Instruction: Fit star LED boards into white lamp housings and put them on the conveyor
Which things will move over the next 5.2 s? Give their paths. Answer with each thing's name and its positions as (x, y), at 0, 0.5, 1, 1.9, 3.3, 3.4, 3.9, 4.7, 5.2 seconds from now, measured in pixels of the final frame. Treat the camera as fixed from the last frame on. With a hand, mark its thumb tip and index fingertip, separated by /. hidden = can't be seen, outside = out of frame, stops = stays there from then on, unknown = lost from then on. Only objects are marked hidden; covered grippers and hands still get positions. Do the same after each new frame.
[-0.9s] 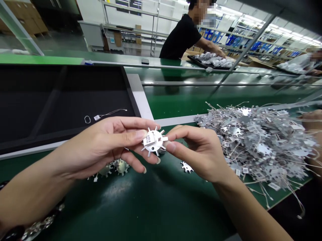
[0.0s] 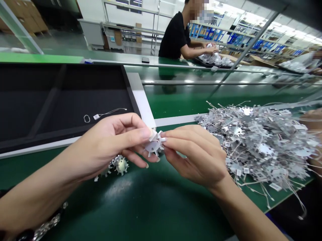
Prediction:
star LED board with label and wire: (154, 143) (160, 143) (157, 135) (157, 138) (156, 137) (156, 140) (159, 144) (161, 141) (160, 133)
left hand: (164, 135)/(150, 141) (167, 138)/(153, 146) (163, 135)/(151, 139) (164, 138)/(146, 138) (168, 150)/(162, 137) (166, 150)/(161, 139) (163, 159)/(162, 144) (163, 146)/(161, 135) (150, 144)/(150, 140)
right hand: (163, 145)/(156, 150) (165, 146)/(160, 152) (161, 140)/(168, 141) (160, 150)/(164, 140) (161, 142)/(159, 134) (161, 140)/(160, 144) (163, 140)/(170, 153) (162, 141)/(171, 146) (160, 131)/(165, 138)

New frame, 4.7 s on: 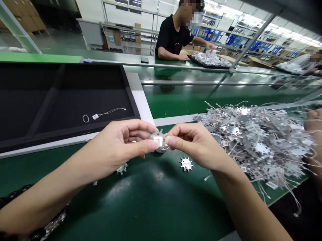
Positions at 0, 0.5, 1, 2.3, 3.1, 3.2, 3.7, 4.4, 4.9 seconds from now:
star LED board with label and wire: (160, 140) (159, 132) (156, 133) (163, 135) (152, 154) stops
round white lamp housing: (162, 148) (162, 148) (162, 148) (151, 154) stops
left hand: (162, 145)/(160, 135) (149, 143)/(150, 140) (146, 155)/(143, 162) (154, 165)/(143, 149) (149, 162)/(148, 152) (148, 161)/(148, 152) (147, 161)/(148, 153) (148, 160)/(149, 153) (154, 164)/(155, 146)
right hand: (161, 140)/(170, 145) (159, 131)/(164, 137) (158, 132)/(162, 138) (165, 133)/(174, 141) (154, 155)/(164, 159) (154, 154)/(163, 158) (154, 152)/(164, 157) (155, 152)/(165, 157) (162, 152)/(165, 159)

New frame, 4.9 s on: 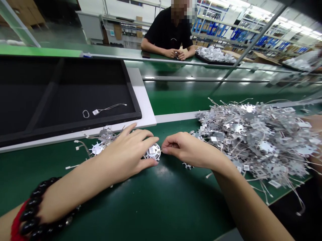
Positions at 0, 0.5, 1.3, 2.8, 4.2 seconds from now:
star LED board with label and wire: (153, 151) (154, 152) (151, 148) (151, 150) (147, 141)
round white lamp housing: (153, 153) (153, 153) (152, 150) (165, 151) (163, 126)
left hand: (155, 161)/(156, 142) (156, 161)/(157, 147) (155, 155)/(155, 146) (148, 162)/(171, 130) (136, 152)/(140, 155)
right hand: (163, 149)/(166, 156) (167, 145)/(166, 153) (164, 145)/(165, 150) (172, 148)/(161, 145) (166, 134)/(170, 127)

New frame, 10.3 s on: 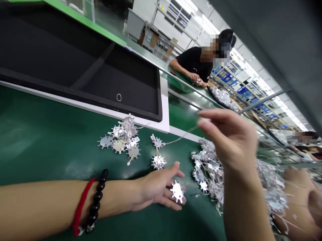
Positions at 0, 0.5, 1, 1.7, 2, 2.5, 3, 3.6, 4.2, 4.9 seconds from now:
bare star-shaped metal board: (178, 191) (179, 166) (180, 169) (180, 170) (180, 170) (179, 167) (180, 165) (179, 169) (179, 170) (177, 165)
small white labelled tab with wire: (203, 122) (257, 174) (252, 176) (235, 173) (230, 176) (220, 175) (222, 185) (216, 156) (217, 176) (204, 181)
left hand: (180, 159)/(183, 177) (171, 141)/(179, 147) (175, 142)/(180, 148) (176, 145)/(182, 151) (176, 145)/(183, 152) (178, 145)/(184, 152) (180, 144)/(184, 150) (178, 146)/(182, 151) (185, 157)/(180, 150) (183, 157)/(179, 149)
right hand: (196, 120)/(194, 116) (265, 173)/(245, 168) (263, 177)/(244, 165) (240, 172)/(234, 167) (233, 175)/(233, 171) (223, 176)/(223, 171) (227, 186)/(224, 180) (221, 151)/(216, 149) (222, 169)/(217, 170) (206, 174)/(201, 177)

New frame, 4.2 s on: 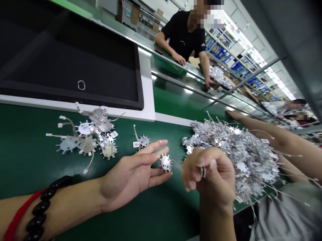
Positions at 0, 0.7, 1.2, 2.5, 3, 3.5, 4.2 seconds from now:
bare star-shaped metal board: (166, 163) (163, 158) (164, 159) (164, 164) (166, 165) (167, 163) (160, 157)
small white labelled tab with wire: (203, 172) (187, 180) (185, 154) (163, 161) (165, 164) (163, 163) (158, 156)
left hand: (163, 151)/(166, 141) (161, 152)/(165, 140) (162, 153)/(169, 142) (162, 151)/(174, 141) (170, 159)/(173, 143) (170, 156)/(172, 144) (164, 150)/(159, 140)
right hand: (209, 162)/(201, 166) (189, 171)/(182, 177) (189, 146)/(180, 147) (167, 157)/(161, 161) (166, 161)/(162, 152) (171, 157)/(160, 144) (154, 168)/(157, 145)

